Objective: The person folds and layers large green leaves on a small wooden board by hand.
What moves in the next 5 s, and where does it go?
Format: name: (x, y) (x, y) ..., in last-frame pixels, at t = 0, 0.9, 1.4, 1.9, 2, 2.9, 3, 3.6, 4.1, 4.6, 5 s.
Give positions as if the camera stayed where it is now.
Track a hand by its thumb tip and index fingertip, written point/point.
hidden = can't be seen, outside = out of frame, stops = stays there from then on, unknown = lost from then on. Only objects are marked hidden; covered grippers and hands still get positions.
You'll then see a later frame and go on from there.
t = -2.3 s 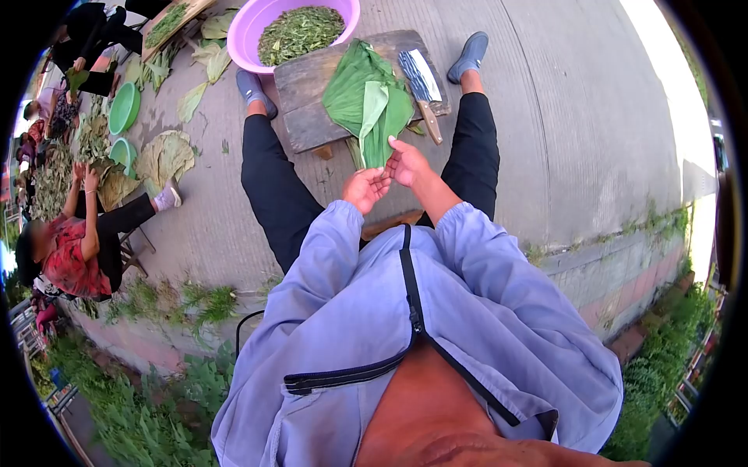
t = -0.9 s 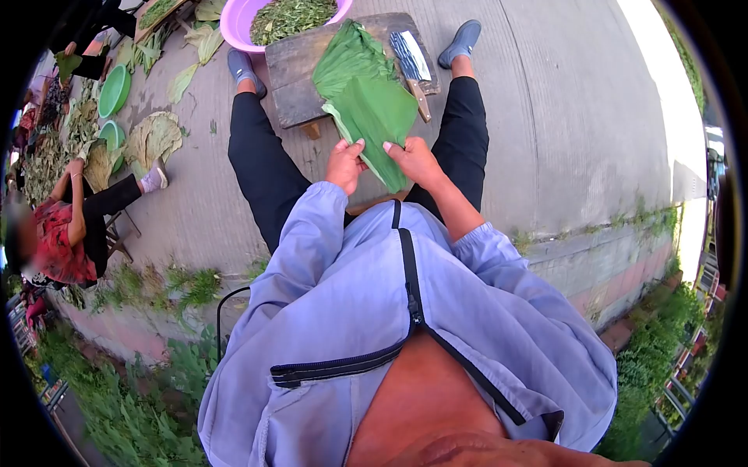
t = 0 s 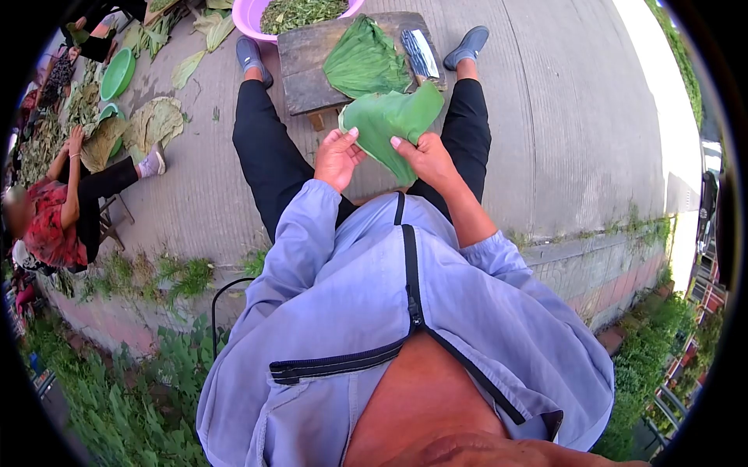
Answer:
smooth green leaf piece: (390, 126) (381, 126) (375, 119) (381, 125) (386, 123) (390, 105) (386, 106) (385, 122) (431, 108) (436, 108) (411, 136)
left hand: (351, 130)/(353, 128) (347, 144)/(343, 137) (325, 133)/(335, 125) (336, 132)/(340, 124) (338, 134)/(340, 125) (356, 133)/(374, 140) (364, 135)/(382, 141) (368, 145)/(374, 138) (379, 152)/(381, 151) (402, 175)/(399, 177) (395, 166)/(393, 167)
right hand: (393, 144)/(389, 142) (395, 152)/(391, 142) (398, 151)/(396, 143) (405, 139)/(402, 128) (412, 136)/(407, 129) (399, 121)/(391, 118) (392, 124)/(384, 122) (395, 130)/(387, 124) (430, 121)/(423, 118) (432, 124)/(425, 121) (413, 144)/(407, 140)

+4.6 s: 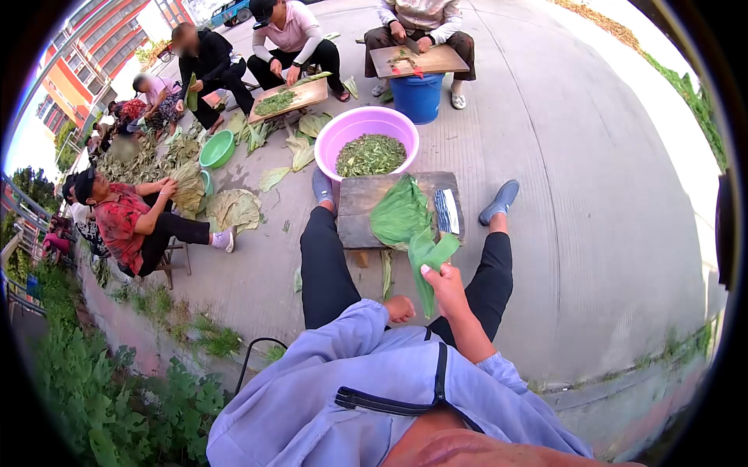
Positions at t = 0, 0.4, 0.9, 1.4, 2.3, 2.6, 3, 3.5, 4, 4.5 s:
smooth green leaf piece: (429, 258) (408, 278) (374, 265) (375, 263) (385, 272) (389, 274) (395, 274) (428, 258) (430, 261) (379, 187)
wrinkled green leaf with pale underside: (401, 214) (401, 214) (401, 214) (401, 214) (401, 214) (401, 214) (401, 214) (401, 214) (389, 225) (391, 295)
left hand: (415, 314)/(412, 315) (410, 306)/(408, 307) (352, 258)/(370, 253) (353, 256)/(367, 249) (372, 267)/(377, 258) (374, 268)/(378, 259) (371, 267)/(374, 264) (386, 251)/(383, 237) (371, 256)/(372, 253) (377, 304)/(378, 301)
right hand: (424, 270)/(419, 268) (408, 284)/(404, 281) (388, 268)/(385, 263) (391, 257)/(388, 254) (402, 258)/(394, 259) (408, 260)/(402, 260) (413, 261)/(408, 260) (439, 257)/(436, 252) (434, 255)/(432, 251) (378, 175)/(378, 177)

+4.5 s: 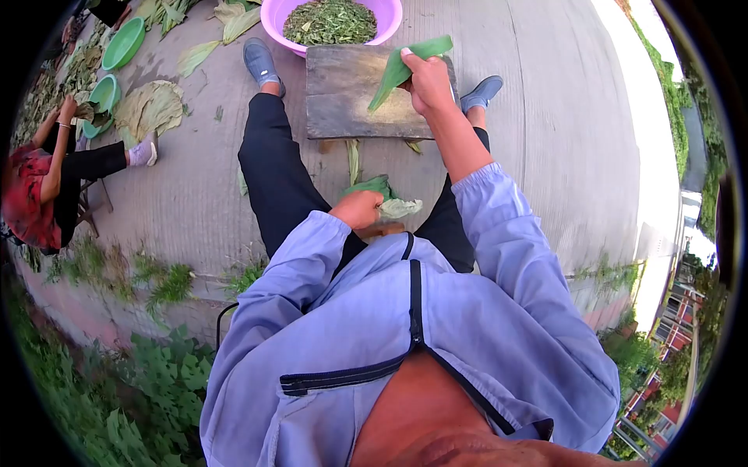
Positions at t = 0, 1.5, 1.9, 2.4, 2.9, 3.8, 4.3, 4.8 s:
smooth green leaf piece: (400, 68) (388, 99) (387, 99) (380, 101) stops
wrinkled green leaf with pale underside: (385, 197) (392, 205) (392, 206) (393, 205) (392, 191) (402, 202) stops
left hand: (377, 213)/(375, 209) (372, 207)/(375, 204) (373, 206)/(374, 203) (374, 206)/(375, 203) (375, 195)/(373, 190) (380, 188)/(379, 186) (383, 192)/(382, 191) (382, 192)/(380, 193)
right hand: (403, 52)/(400, 54) (395, 143)/(390, 149) (411, 135)/(406, 139) (396, 139)/(392, 144) (389, 162)/(389, 165) (406, 199)/(406, 196) (402, 194)/(400, 193) (406, 184)/(406, 188)

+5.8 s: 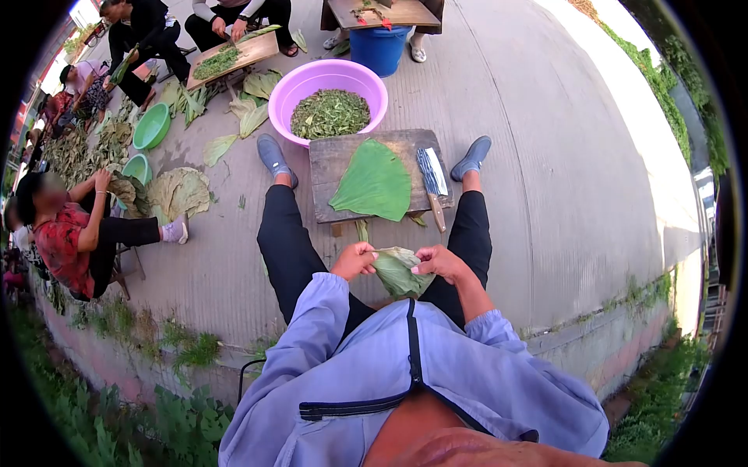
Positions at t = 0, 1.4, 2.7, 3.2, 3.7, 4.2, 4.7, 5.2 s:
smooth green leaf piece: (373, 183) (373, 183) (373, 183) (373, 183) (373, 183) (373, 183) (373, 183) (318, 147)
wrinkled green leaf with pale underside: (401, 271) (396, 266) (395, 259) (397, 256) (397, 257) (395, 246) stops
left hand: (377, 254)/(376, 257) (378, 261)/(375, 264) (374, 252)/(372, 257) (373, 252)/(372, 256) (365, 249)/(363, 242) (360, 246)/(366, 242) (361, 240)/(355, 223) (332, 190)/(321, 174)
right hand: (413, 273)/(414, 267) (413, 261)/(419, 260) (416, 263)/(412, 257) (416, 259)/(412, 253) (416, 257)/(417, 249) (420, 253)/(425, 243) (416, 255)/(419, 246) (414, 250)/(417, 241)

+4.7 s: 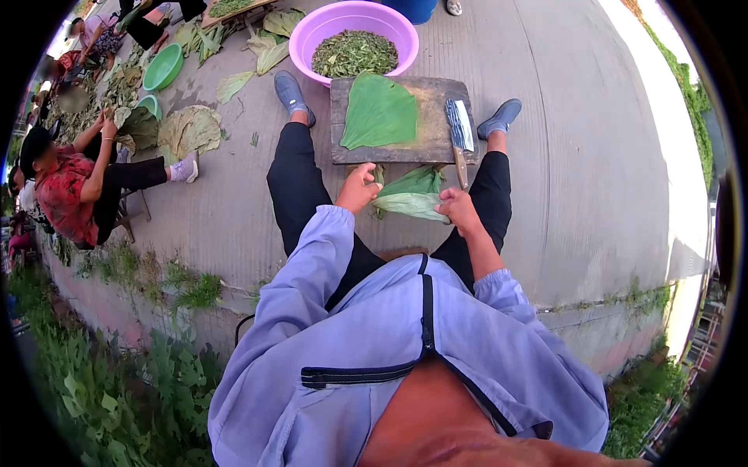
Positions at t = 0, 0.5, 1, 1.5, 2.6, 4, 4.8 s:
smooth green leaf piece: (379, 113) (341, 83) (337, 82) (336, 93) (368, 157) (388, 178) (387, 191)
wrinkled green leaf with pale underside: (413, 196) (415, 195) (413, 200) (409, 204) (405, 223) (405, 233) (416, 230)
left hand: (379, 186)/(373, 167) (352, 131)/(342, 114) (338, 122)/(335, 118) (332, 128)/(329, 125) (357, 187)/(358, 183) (400, 198)/(395, 198) (403, 210)/(395, 198)
right hand: (435, 209)/(439, 200) (434, 203)/(438, 194) (430, 208)/(433, 200) (431, 218)/(434, 211) (421, 236)/(423, 227) (423, 242)/(425, 235) (436, 227)/(436, 218)

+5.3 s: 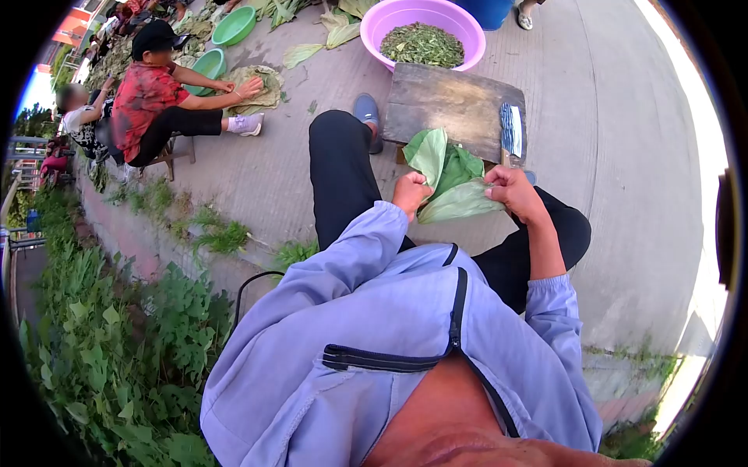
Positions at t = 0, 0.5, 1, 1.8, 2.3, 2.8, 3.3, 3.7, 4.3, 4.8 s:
smooth green leaf piece: (427, 155) (430, 157) (434, 158) (435, 92) (436, 131) (435, 128) (440, 114) (449, 91) stops
wrinkled green leaf with pale underside: (460, 189) (475, 175) (471, 176) (468, 179) (476, 176) (476, 177) (474, 172) (471, 170) (478, 161) (475, 159)
left hand: (433, 190)/(428, 183) (434, 192)/(430, 186) (435, 195)/(432, 189) (431, 146)/(436, 140) (419, 157)/(414, 152) (421, 149)/(420, 144) (423, 125)/(422, 120) (428, 100)/(428, 95) (432, 89)/(430, 83) (431, 86)/(428, 85)

